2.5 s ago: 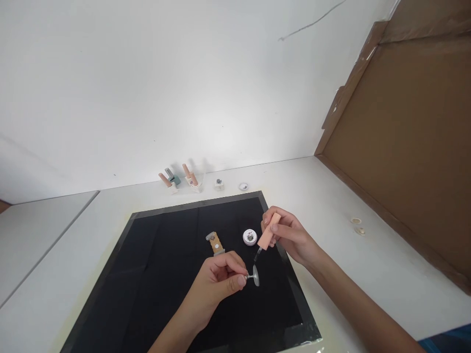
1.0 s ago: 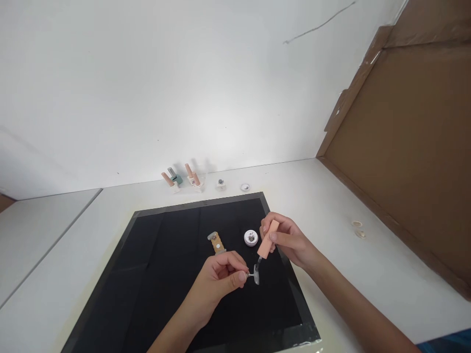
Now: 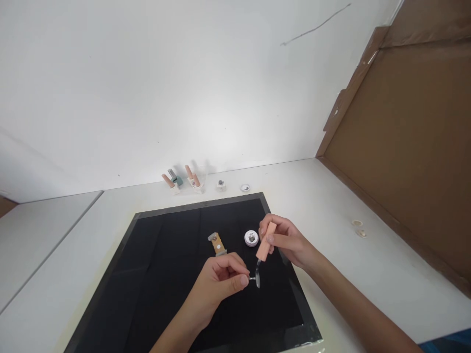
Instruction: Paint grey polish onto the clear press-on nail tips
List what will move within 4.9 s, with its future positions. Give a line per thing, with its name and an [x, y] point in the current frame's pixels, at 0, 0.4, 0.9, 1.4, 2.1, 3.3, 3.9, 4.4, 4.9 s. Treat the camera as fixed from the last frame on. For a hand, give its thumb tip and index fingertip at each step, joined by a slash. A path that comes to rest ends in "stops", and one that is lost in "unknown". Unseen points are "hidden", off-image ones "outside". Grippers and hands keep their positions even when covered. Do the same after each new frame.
press-on nail tip on a small metal holder: [258, 278] [257, 277] [255, 273] [251, 271] [249, 270] [252, 272] stops
left hand: [251, 277]/[248, 280] [250, 274]/[248, 277] [249, 272]/[248, 275] [246, 266]/[247, 269] [247, 265]/[248, 273] stops
right hand: [264, 236]/[264, 236] [271, 232]/[270, 232] [266, 238]/[265, 237] [270, 229]/[269, 229] [268, 227]/[267, 228] [269, 236]/[266, 236] [265, 232]/[264, 232] [269, 236]/[267, 235] [266, 237]/[264, 236]

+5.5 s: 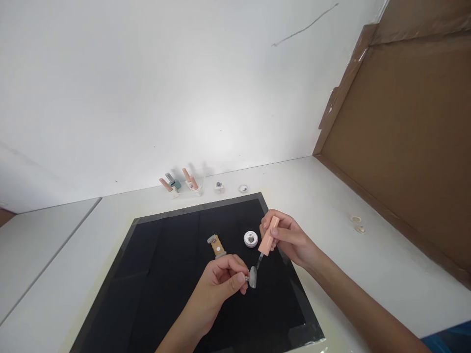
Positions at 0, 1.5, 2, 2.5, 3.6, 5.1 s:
right hand: [269, 229]/[268, 231] [265, 237]/[262, 235] [268, 229]/[265, 230] [267, 237]/[264, 235] [272, 239]/[270, 236] [272, 230]/[270, 232]

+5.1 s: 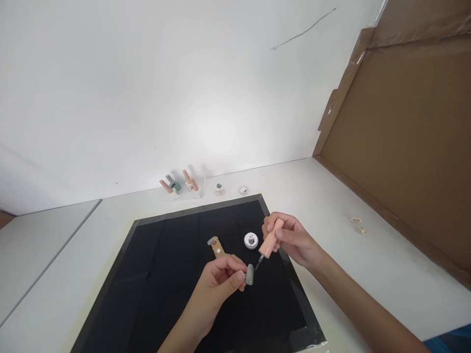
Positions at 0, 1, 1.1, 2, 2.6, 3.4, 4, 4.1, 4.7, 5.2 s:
press-on nail tip on a small metal holder: [249, 275] [253, 277] [253, 278] [253, 275] [256, 275] [256, 277] [257, 282] stops
peach nail polish cap with brush: [271, 239] [265, 239] [266, 236] [269, 238] [264, 245] [266, 246] [266, 250] [267, 248] [271, 253] [267, 250]
left hand: [246, 269]/[244, 279] [249, 273]/[248, 280] [249, 273]/[248, 280] [250, 272]/[248, 279] [251, 273]/[249, 280] [251, 272]/[249, 281] [253, 277]/[251, 287] [253, 278]/[250, 288] stops
right hand: [272, 231]/[270, 234] [264, 230]/[265, 234] [265, 226]/[266, 232] [267, 227]/[267, 232] [260, 235]/[263, 239] [262, 236]/[266, 240] [263, 241]/[267, 243] [263, 239]/[266, 242] [269, 244]/[271, 245] [264, 241]/[268, 242]

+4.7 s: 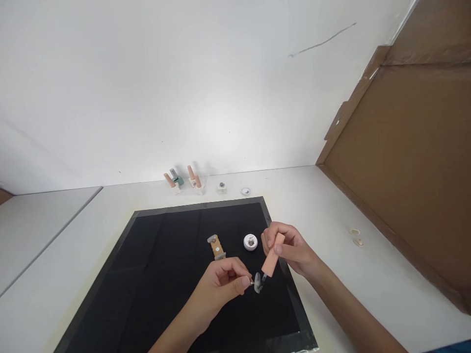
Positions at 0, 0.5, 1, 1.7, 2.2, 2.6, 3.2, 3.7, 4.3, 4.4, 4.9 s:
press-on nail tip on a small metal holder: [257, 282] [258, 284] [258, 285] [260, 285] [262, 287] [262, 286] [262, 288] [263, 288] [263, 288] [262, 288] [242, 268]
peach nail polish cap with brush: [273, 256] [269, 253] [270, 246] [267, 257] [269, 248] [272, 252] [268, 257] [269, 248] stops
left hand: [253, 278]/[248, 289] [255, 280]/[249, 291] [255, 282]/[249, 291] [256, 279]/[251, 288] [257, 285]/[253, 292] [256, 283]/[253, 289] [256, 286]/[254, 291] [257, 287]/[254, 292] [256, 286]/[255, 290] [256, 285]/[255, 289] [244, 265]/[244, 273]
right hand: [272, 247]/[273, 249] [267, 244]/[270, 246] [266, 236]/[270, 241] [265, 248]/[268, 251] [264, 238]/[268, 243] [268, 243]/[270, 246] [263, 249]/[266, 251] [263, 241]/[268, 244] [265, 238]/[268, 241] [265, 238]/[269, 240] [273, 237]/[269, 238]

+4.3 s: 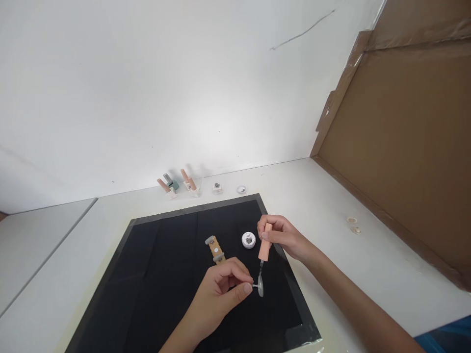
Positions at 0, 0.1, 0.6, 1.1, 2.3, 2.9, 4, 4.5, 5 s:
press-on nail tip on a small metal holder: [260, 285] [259, 285] [238, 267] [238, 267] [243, 276] [245, 275] [247, 277] [247, 271] [250, 275]
left hand: [253, 284]/[252, 288] [252, 283]/[251, 287] [240, 264]/[240, 272] [240, 267]/[239, 273] [244, 275]/[242, 281] [247, 273]/[244, 281] [249, 276]/[245, 283] [247, 268]/[243, 280] [248, 274]/[244, 282]

